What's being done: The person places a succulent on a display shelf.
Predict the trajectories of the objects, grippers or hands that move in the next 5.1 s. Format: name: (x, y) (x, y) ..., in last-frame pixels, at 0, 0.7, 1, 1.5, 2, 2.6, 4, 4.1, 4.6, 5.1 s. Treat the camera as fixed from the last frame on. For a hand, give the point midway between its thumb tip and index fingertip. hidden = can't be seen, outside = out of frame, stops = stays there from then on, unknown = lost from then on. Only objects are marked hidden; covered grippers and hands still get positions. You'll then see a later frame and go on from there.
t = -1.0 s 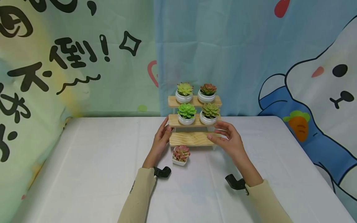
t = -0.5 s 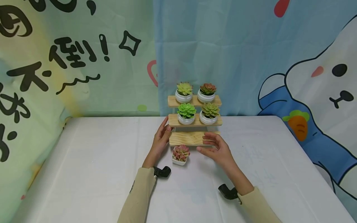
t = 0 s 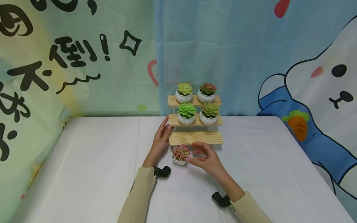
pink succulent in a white square pot: (181, 155) (180, 155) (181, 155) (181, 155) (180, 158) (181, 158) (187, 153) (189, 151) (195, 144) (199, 136)
right hand: (201, 148) (195, 151) (195, 151) (195, 152) (198, 153) (196, 155) (202, 150) (203, 149) (210, 142) (213, 134)

